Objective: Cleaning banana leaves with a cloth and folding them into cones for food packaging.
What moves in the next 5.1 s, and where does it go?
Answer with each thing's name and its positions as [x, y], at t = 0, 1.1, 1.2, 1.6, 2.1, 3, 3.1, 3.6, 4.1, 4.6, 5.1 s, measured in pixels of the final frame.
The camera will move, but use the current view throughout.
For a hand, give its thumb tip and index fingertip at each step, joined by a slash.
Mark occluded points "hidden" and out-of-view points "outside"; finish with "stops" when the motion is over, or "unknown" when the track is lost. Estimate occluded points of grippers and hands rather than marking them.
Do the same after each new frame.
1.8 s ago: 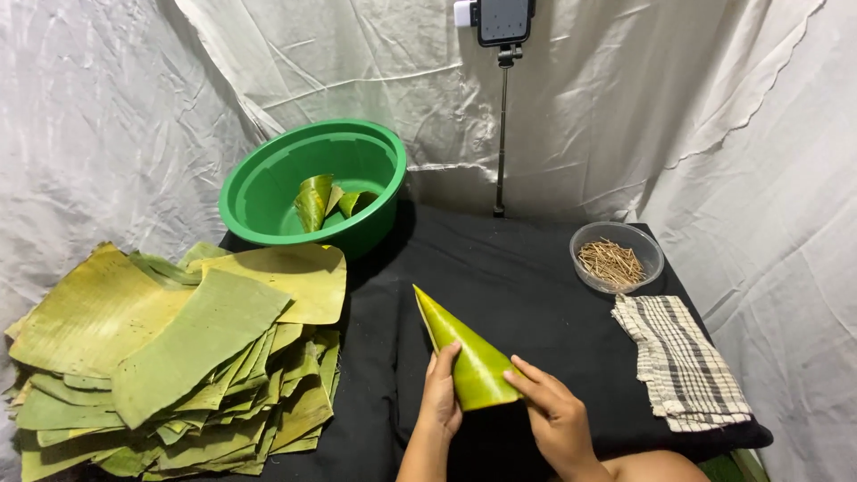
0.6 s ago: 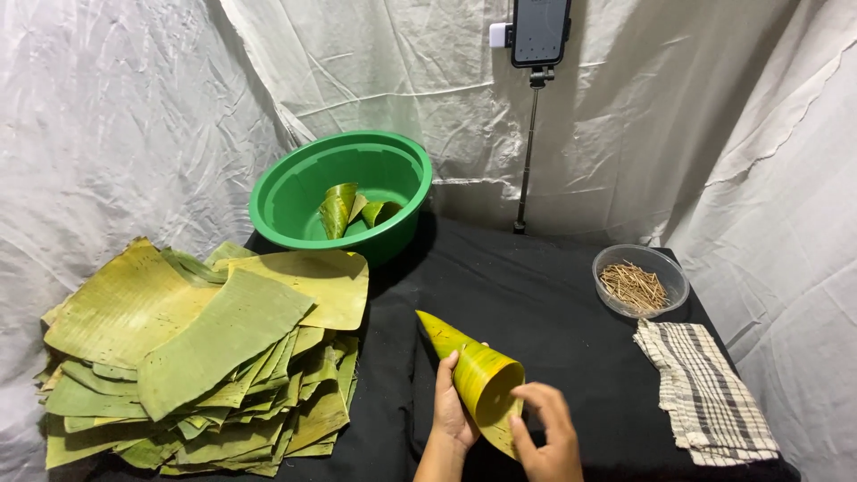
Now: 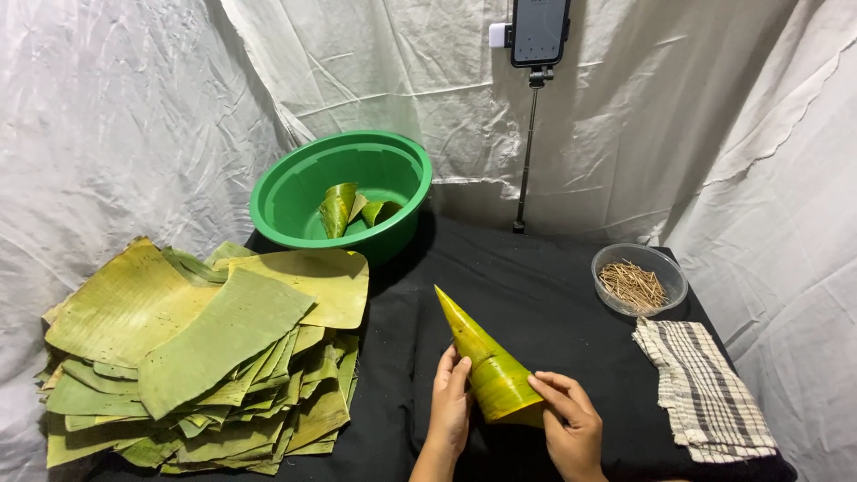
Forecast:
rolled banana leaf cone: [487, 368] [485, 368] [485, 369] [493, 364] [494, 368] [479, 378] [484, 379] [532, 386] [530, 360] [480, 345] [394, 177]
left hand: [466, 362]/[467, 342] [484, 361]/[437, 346] [485, 362]/[438, 346] [474, 360]/[465, 353] [449, 361]/[453, 342] [431, 369]/[436, 332] [443, 373]/[447, 332] [462, 372]/[472, 350] [453, 363]/[447, 341] [458, 360]/[454, 337] [402, 198]/[367, 176]
right hand: [546, 410]/[530, 382] [537, 405]/[561, 396] [533, 399]/[523, 383] [532, 397]/[533, 376] [547, 402]/[546, 377] [541, 412]/[536, 393] [549, 405]/[540, 388] [605, 396]/[594, 379] [566, 402]/[573, 398] [498, 401]/[481, 389] [421, 218]/[422, 193]

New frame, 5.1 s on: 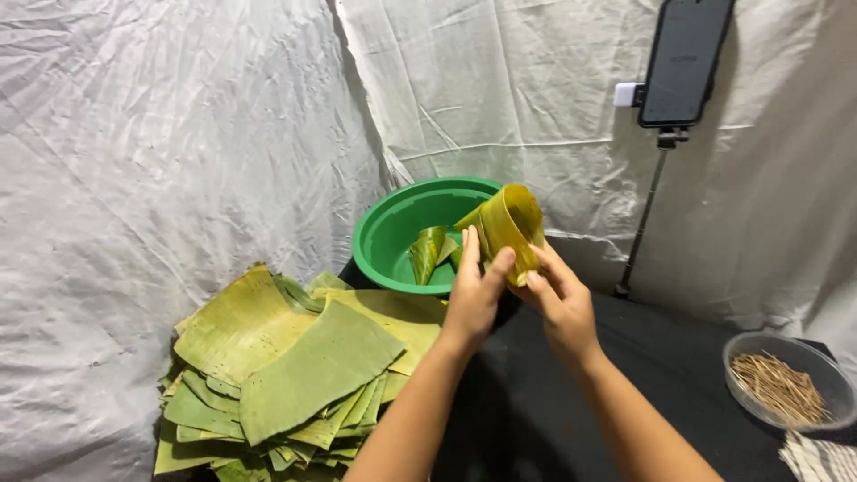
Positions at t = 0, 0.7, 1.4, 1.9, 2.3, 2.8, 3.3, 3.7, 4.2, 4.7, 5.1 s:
rolled banana leaf cone: [506, 230] [404, 267] stops
large yellow-green banana leaf: [244, 325] [244, 325] [244, 325] [244, 325] [244, 325] [244, 325] [244, 325] [398, 364] [624, 455] outside outside
checkered cloth: [822, 461] [822, 461] [822, 461] [822, 461] [822, 461] [822, 461] [822, 461] [822, 461] [822, 461] outside [782, 451]
small pale yellow banana leaf: [404, 321] [404, 321] [391, 332] [358, 321] [312, 321] [316, 322] [313, 331] [403, 386] stops
left hand: [515, 254]/[473, 225] [450, 290]/[450, 275] [355, 373]/[326, 351] [322, 378]/[336, 356] [309, 368]/[276, 355] [333, 388]/[325, 359] [335, 394]/[327, 363] [323, 411]/[326, 418] [514, 480]/[520, 470] outside/[525, 444] outside/[523, 436]
right hand: [528, 273]/[529, 247] [486, 288]/[492, 265] [423, 359]/[426, 329] [359, 329]/[364, 305] [354, 362]/[356, 350] [352, 372]/[352, 364] [341, 376]/[337, 369] [451, 390]/[430, 360] outside/[721, 479] outside [652, 461]/[665, 426]

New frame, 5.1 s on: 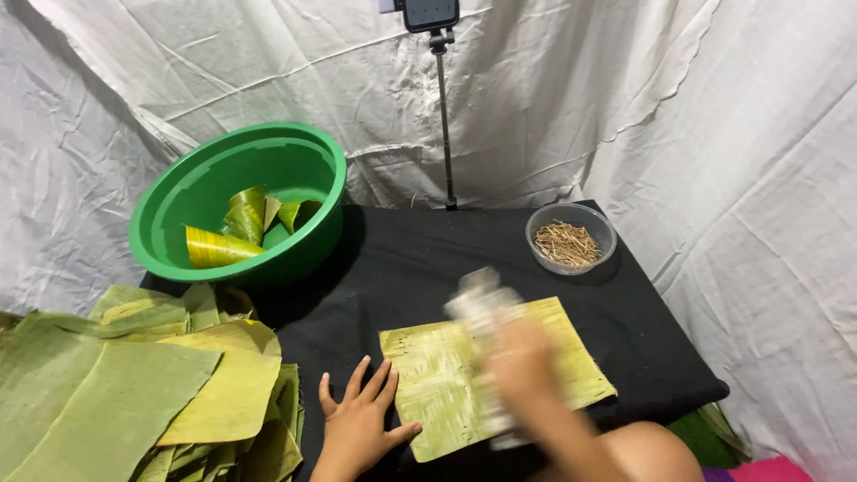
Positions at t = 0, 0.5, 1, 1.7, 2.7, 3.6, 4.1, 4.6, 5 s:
large yellow-green banana leaf: [475, 378] [475, 378] [475, 378] [475, 378] [475, 378] [517, 390] [499, 390] stops
checkered cloth: [493, 341] [475, 367] [479, 364] [550, 344] [657, 359] [694, 395] [660, 358] [574, 354] [433, 406]
left hand: [422, 428]/[392, 372] [424, 439]/[392, 385] [417, 440]/[390, 380] [416, 441]/[389, 386] [416, 440]/[396, 388] [386, 363]/[382, 346] [416, 421]/[410, 396] [418, 432]/[403, 383] [406, 435]/[402, 401]
right hand: [489, 350]/[492, 317] [449, 380]/[449, 339] [461, 365]/[464, 332] [526, 337]/[529, 306] [633, 350]/[615, 315] [601, 287]/[600, 272] [617, 338]/[617, 311] [572, 326]/[566, 304] [399, 399]/[399, 359]

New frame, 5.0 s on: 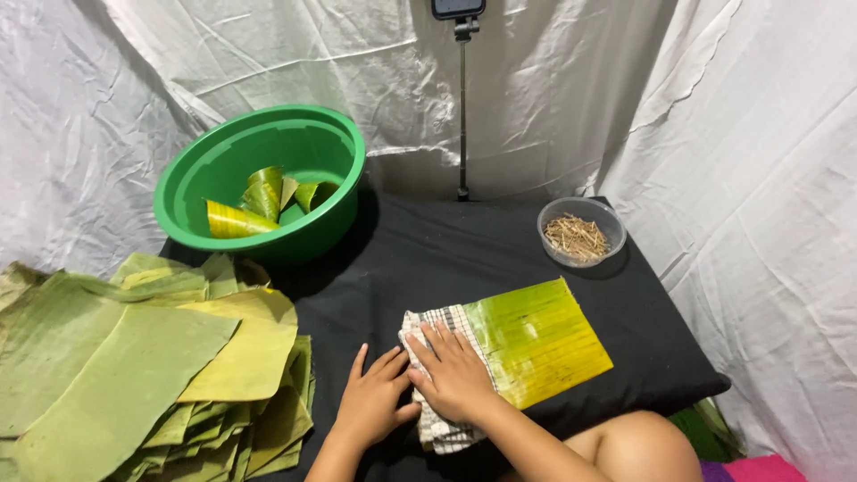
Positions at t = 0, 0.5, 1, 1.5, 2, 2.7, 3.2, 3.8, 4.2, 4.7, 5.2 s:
large yellow-green banana leaf: [516, 351] [516, 351] [516, 351] [516, 351] [498, 353] [512, 359] [489, 378] [481, 378] [507, 374] [537, 403] [535, 411]
checkered cloth: [446, 375] [548, 326] [447, 369] [571, 328] [628, 324] stops
left hand: [415, 408]/[412, 376] [426, 405]/[411, 365] [419, 406]/[408, 376] [430, 408]/[415, 367] [436, 415]/[442, 378] [394, 322]/[382, 303] [425, 389]/[398, 346] [420, 377]/[425, 379] [437, 357]/[452, 365] [477, 435]/[490, 379] [495, 398]/[512, 381]
right hand: [410, 371]/[411, 335] [525, 313]/[517, 285] [416, 369]/[413, 334] [564, 321]/[541, 291] [558, 395]/[537, 340] [568, 274]/[567, 254] [542, 311]/[538, 304] [509, 364]/[520, 375] [516, 407]/[524, 411] [529, 411]/[509, 409] [530, 437]/[511, 400]

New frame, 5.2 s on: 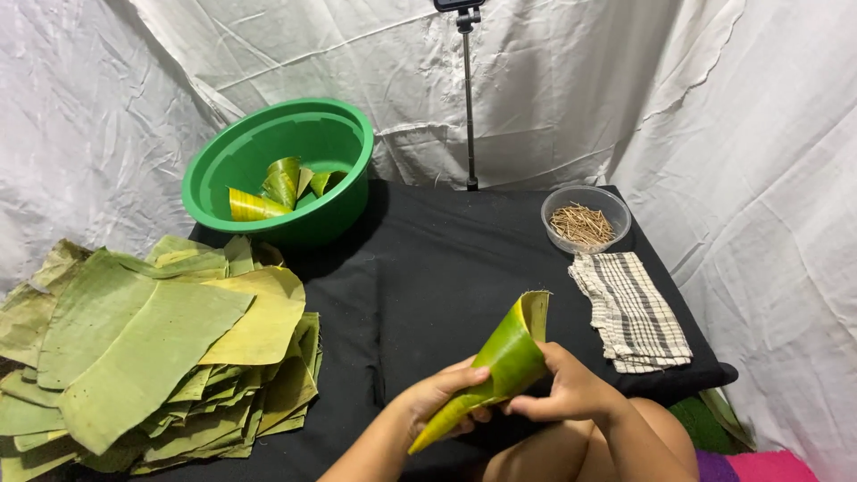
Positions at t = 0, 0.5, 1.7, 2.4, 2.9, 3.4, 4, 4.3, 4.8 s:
large yellow-green banana leaf: [501, 364] [507, 358] [507, 353] [526, 314] [484, 224] [498, 222] [496, 223] [498, 226] [501, 218]
left hand: [484, 372]/[505, 359] [482, 446]/[479, 363] [484, 391]/[452, 352] [485, 353]/[507, 356] [479, 245]/[504, 251] [492, 242]/[513, 250] [488, 238]/[514, 245] [491, 241]/[520, 245] [485, 240]/[518, 256]
right hand: [517, 409]/[500, 374] [514, 389]/[506, 363] [514, 386]/[506, 357] [551, 331]/[540, 315] [580, 215]/[576, 212] [564, 219]/[566, 221] [572, 209]/[566, 205] [528, 236]/[526, 229] [520, 248]/[520, 243]

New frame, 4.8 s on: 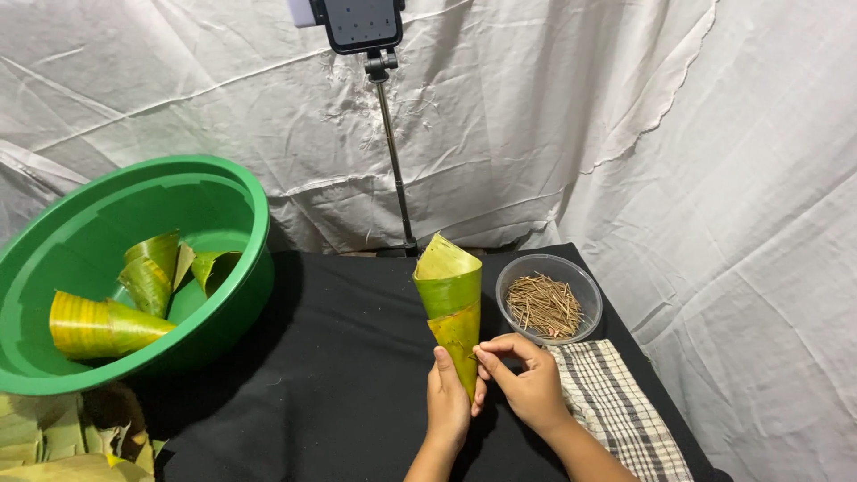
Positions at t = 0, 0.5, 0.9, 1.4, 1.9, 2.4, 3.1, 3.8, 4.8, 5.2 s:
large yellow-green banana leaf: [453, 308] [457, 307] [457, 306] [459, 302] [457, 303] [459, 300] [466, 301] [458, 300] [463, 299] [481, 298]
left hand: [434, 348]/[479, 359] [437, 347]/[479, 353] [440, 346]/[479, 354] [445, 347]/[478, 358] [442, 346]/[479, 359] [445, 346]/[476, 356] [462, 355]/[487, 344] [456, 351]/[476, 335] [444, 346]/[477, 350] [471, 353]/[480, 330]
right hand: [481, 360]/[480, 353] [486, 355]/[481, 352] [487, 355]/[483, 351] [481, 360]/[480, 355] [484, 355]/[482, 351] [482, 359]/[483, 353] [486, 353]/[483, 349] [491, 352]/[493, 348] stops

